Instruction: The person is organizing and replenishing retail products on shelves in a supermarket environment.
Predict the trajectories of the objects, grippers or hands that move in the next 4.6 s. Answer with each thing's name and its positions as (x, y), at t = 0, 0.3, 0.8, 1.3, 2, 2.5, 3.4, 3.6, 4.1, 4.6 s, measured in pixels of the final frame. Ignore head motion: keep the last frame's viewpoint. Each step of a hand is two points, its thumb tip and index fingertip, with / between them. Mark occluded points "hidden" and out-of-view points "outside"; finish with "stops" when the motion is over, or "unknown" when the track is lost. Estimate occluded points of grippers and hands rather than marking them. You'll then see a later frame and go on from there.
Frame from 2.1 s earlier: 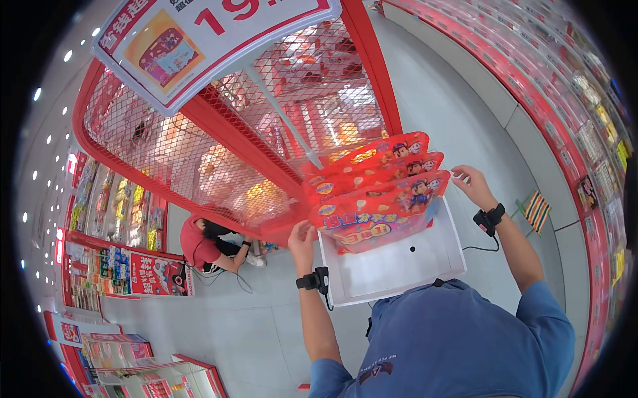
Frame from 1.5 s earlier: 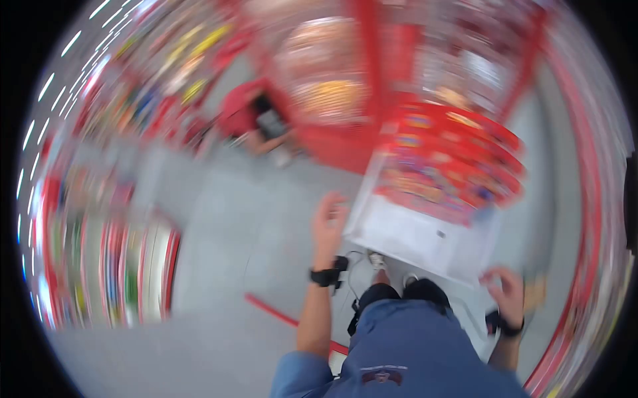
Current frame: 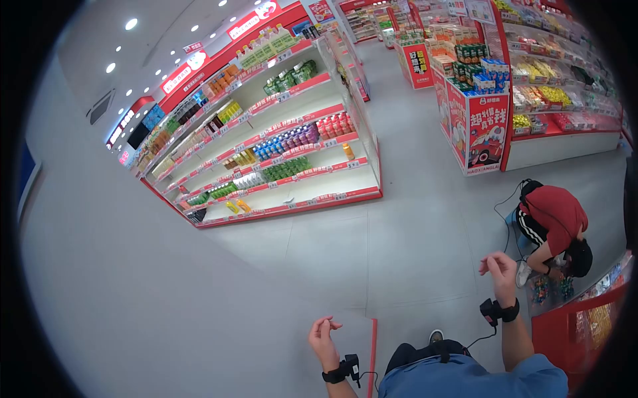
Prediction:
green snack box: hidden hidden (472, 75) (472, 75) (472, 75) (472, 75) (458, 76) stops
left hand: (324, 321)/(330, 318) (314, 234)/(319, 232) (294, 156)/(298, 154) (313, 112)/(317, 113) (383, 73)/(387, 74) (418, 58)/(419, 57) (456, 69)/(463, 63) (455, 69)/(462, 64) (450, 70)/(458, 66) (448, 70)/(457, 67)
right hand: (489, 259)/(482, 262) (415, 179)/(411, 181) (409, 123)/(406, 124) (381, 92)/(381, 93) (435, 79)/(439, 79) (462, 71)/(468, 64) (458, 75)/(463, 69) stops

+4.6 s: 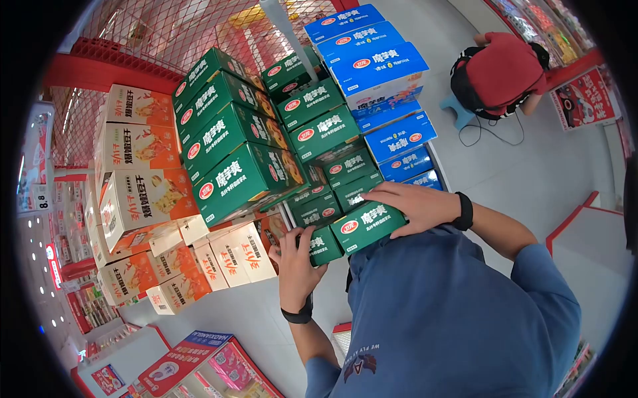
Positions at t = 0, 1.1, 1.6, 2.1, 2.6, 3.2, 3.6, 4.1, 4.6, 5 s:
green snack box: (316, 247) (303, 250) stops
blue snack box: (400, 137) (395, 137) (396, 142) (401, 155) stops
left hand: (328, 264)/(313, 229) (356, 248)/(343, 218) (356, 246)/(342, 218) (359, 246)/(342, 218) (354, 248)/(341, 218) stops
right hand: (395, 237)/(368, 201) (407, 162)/(400, 127) (410, 159)/(402, 126) (419, 167)/(405, 139) (420, 168)/(404, 138) (419, 166)/(404, 136) stops

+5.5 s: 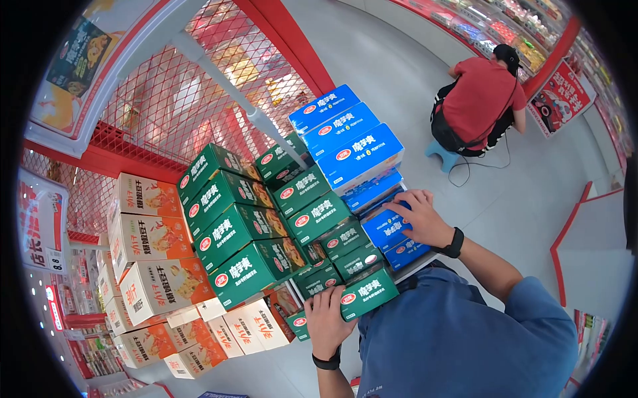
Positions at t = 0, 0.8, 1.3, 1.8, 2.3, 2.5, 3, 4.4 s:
green snack box: (368, 293) (368, 293) (368, 293) (368, 293) (368, 293) (368, 293) (360, 291) (335, 249)
blue snack box: (389, 224) (402, 244) (410, 260) (409, 260) (409, 260) (408, 262) (425, 247) (425, 247)
left hand: (355, 313)/(342, 288) (355, 311)/(342, 288) (355, 311)/(342, 287) (354, 311)/(342, 287) (354, 311)/(342, 288) (354, 310)/(341, 287) (354, 309)/(339, 282) (320, 308)/(318, 302)
right hand: (405, 231)/(388, 207) (421, 250)/(405, 230) (427, 263)/(411, 244) (426, 264)/(408, 243) (424, 268)/(402, 245) (420, 274)/(401, 246) (386, 297)/(360, 273) (360, 257)/(334, 232)

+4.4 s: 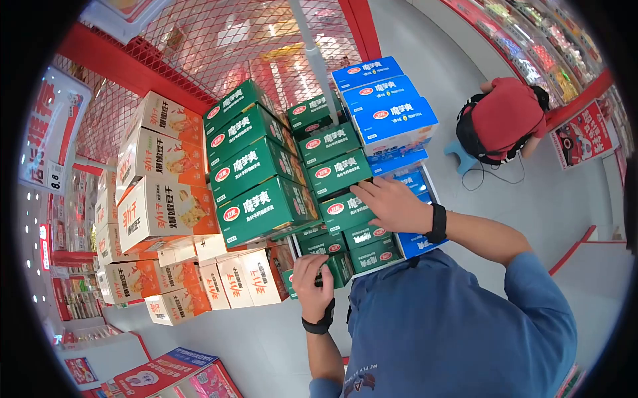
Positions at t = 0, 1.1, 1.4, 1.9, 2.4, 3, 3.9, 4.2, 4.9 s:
green snack box: (315, 274) (312, 258) (304, 250) stops
blue snack box: (422, 241) (423, 236) (424, 234) (421, 233) (421, 235) (422, 227) (423, 226) (423, 214) (413, 182)
left hand: (325, 266)/(325, 259) (320, 278)/(301, 241) (320, 265)/(313, 229) (322, 259)/(317, 226) (325, 259)/(317, 227) (355, 262)/(340, 229) unknown
right hand: (375, 221)/(357, 189) (438, 242)/(425, 216) (437, 241)/(424, 214) (436, 242)/(422, 216) (433, 239)/(425, 216) (430, 237)/(423, 210) (433, 236)/(424, 210) (435, 220)/(427, 193) (419, 195)/(419, 160)

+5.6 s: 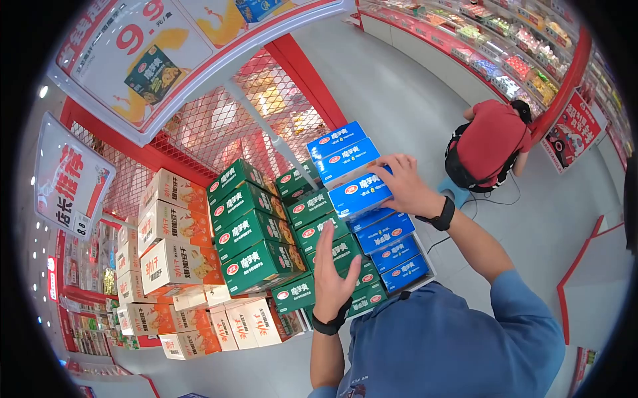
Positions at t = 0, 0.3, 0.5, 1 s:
blue snack box: (363, 192) (388, 212) (426, 250) (396, 258)
left hand: (356, 257)/(331, 225) (339, 259)/(326, 235) (344, 258)/(344, 247) (364, 251)/(366, 237)
right hand: (384, 201)/(371, 170) (408, 212)/(402, 187) (442, 248)/(437, 218) (414, 263)/(403, 239)

